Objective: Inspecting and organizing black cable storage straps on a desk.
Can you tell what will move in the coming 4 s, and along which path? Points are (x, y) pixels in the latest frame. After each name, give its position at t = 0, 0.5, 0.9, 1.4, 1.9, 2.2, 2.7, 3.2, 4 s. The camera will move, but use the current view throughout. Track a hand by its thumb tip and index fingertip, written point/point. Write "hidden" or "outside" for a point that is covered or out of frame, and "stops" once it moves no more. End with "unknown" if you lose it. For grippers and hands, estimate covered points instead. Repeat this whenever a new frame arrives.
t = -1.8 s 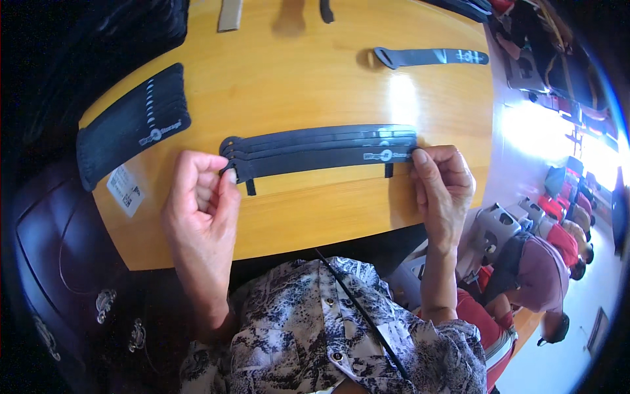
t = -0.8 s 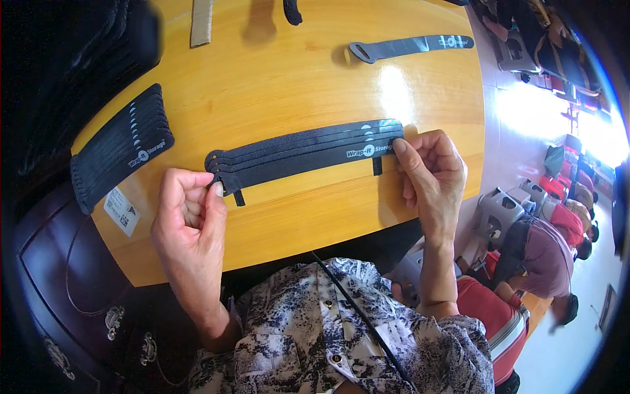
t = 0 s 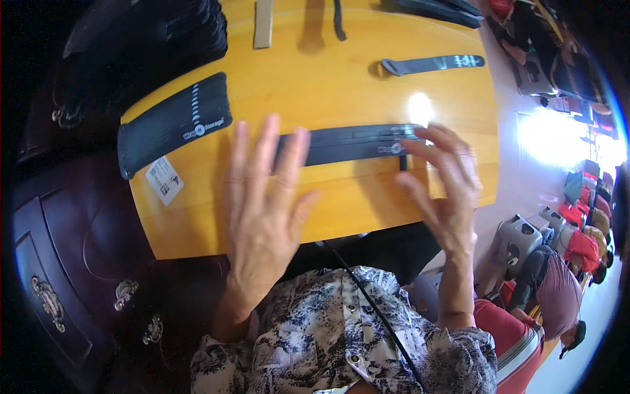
black cable strap with white logo: (435, 64) (435, 64) (455, 62) (468, 177) (456, 183) (455, 183) (457, 175) (454, 171) (457, 164)
black cable strap with white logo: (435, 63) (435, 63) (455, 61) (468, 177) (456, 183) (455, 183) (457, 175) (454, 171) (457, 164)
left hand: (310, 191)/(303, 130) (331, 198)/(330, 138) (339, 206)/(341, 142) (439, 236)/(444, 220) (426, 240)/(427, 233) (412, 230)/(416, 224) (418, 222)/(420, 215) (413, 211)/(414, 205) (408, 208)/(410, 202)
right hand: (401, 176)/(409, 145) (381, 172)/(384, 122) (402, 83)/(411, 69) (452, 229)/(462, 226) (426, 242)/(433, 235) (425, 241)/(430, 232) (424, 229)/(426, 222) (423, 216)/(422, 217) (416, 215)/(423, 217)

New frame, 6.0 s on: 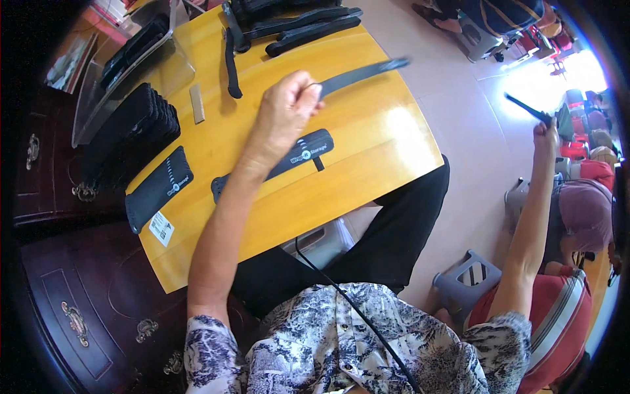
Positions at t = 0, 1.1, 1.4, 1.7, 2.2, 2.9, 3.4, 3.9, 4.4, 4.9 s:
black cable strap with white logo: (528, 108) (292, 227) (272, 231) (266, 216) (261, 196) (254, 189) (254, 186) (247, 185) (255, 183) (260, 176)
black cable strap with white logo: (354, 76) (309, 85) stops
left hand: (298, 95)/(296, 106) (285, 233)/(288, 228) (241, 236)/(248, 229) (226, 237)/(228, 229) (226, 225)/(225, 216) (221, 214)/(217, 214) (224, 213)/(218, 213) (224, 211)/(218, 216) (225, 208)/(217, 212) (219, 214)/(210, 215)
right hand: (532, 130)/(526, 127) (305, 242)/(288, 204) (318, 235)/(324, 216) (342, 204)/(349, 199) (357, 167)/(356, 168) (354, 152)/(360, 158) (354, 149)/(360, 155) unknown

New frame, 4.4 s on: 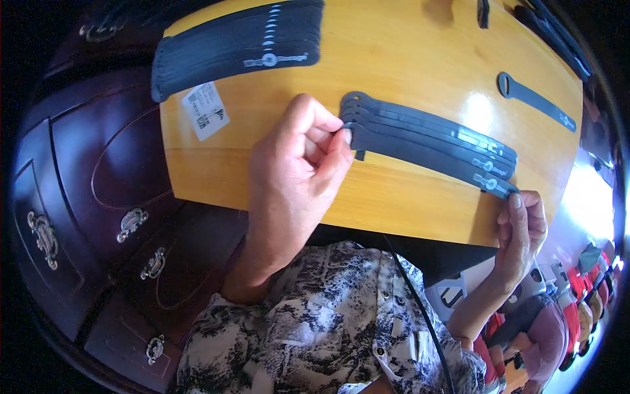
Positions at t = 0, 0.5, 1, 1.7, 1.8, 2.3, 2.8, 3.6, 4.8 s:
black cable strap with white logo: (435, 162) (430, 159) (427, 156) (428, 158) (425, 155) (427, 155) (427, 150) stops
black cable strap with white logo: (540, 102) (540, 102) (540, 102) (540, 102) (540, 102) (540, 102) (540, 102) (538, 125) (427, 202)
left hand: (345, 136)/(333, 136) (328, 136)/(316, 131) (325, 134)/(310, 130) (324, 135)/(310, 131) (323, 135)/(309, 128) (334, 132)/(326, 122) (390, 208)/(408, 138) (392, 202)/(405, 146) (338, 191)/(341, 180)
right hand: (517, 193)/(513, 200) (506, 185)/(505, 192) (501, 181)/(501, 188) (499, 179)/(499, 188) (498, 177)/(503, 185) (507, 175)/(512, 181) (480, 161)/(493, 179) (519, 109)/(526, 99) (490, 217)/(487, 201)

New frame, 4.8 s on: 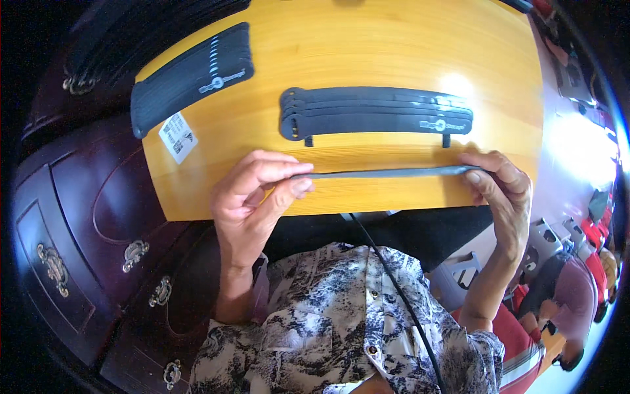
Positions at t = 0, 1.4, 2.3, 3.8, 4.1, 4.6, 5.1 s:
black cable strap with white logo: (392, 172) (386, 137) (381, 135) (387, 132) (379, 133) (383, 131) (384, 132)
left hand: (301, 179)/(302, 168) (296, 140)/(289, 135) (292, 139)/(283, 138) (287, 138)/(275, 140) (286, 135)/(277, 139) (357, 186)/(355, 116) (362, 185)/(366, 118)
right hand: (469, 175)/(462, 161) (487, 147)/(488, 155) (480, 142)/(480, 149) (469, 130)/(481, 126) (463, 129)/(475, 124) (433, 130)/(447, 145) (424, 83)/(445, 91)

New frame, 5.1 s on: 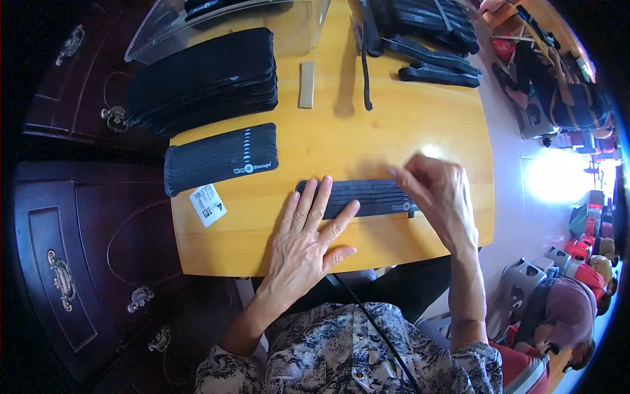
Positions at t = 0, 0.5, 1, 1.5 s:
narrow bundle of black straps: (365, 67) (385, 52) (366, 62) (364, 62)
left hand: (352, 250)/(354, 200) (349, 254)/(353, 206) (375, 75)/(346, 78) (365, 82)/(352, 78)
right hand: (394, 173)/(409, 175) (395, 84)/(396, 77) (387, 84)/(387, 81) (374, 38)/(367, 27)

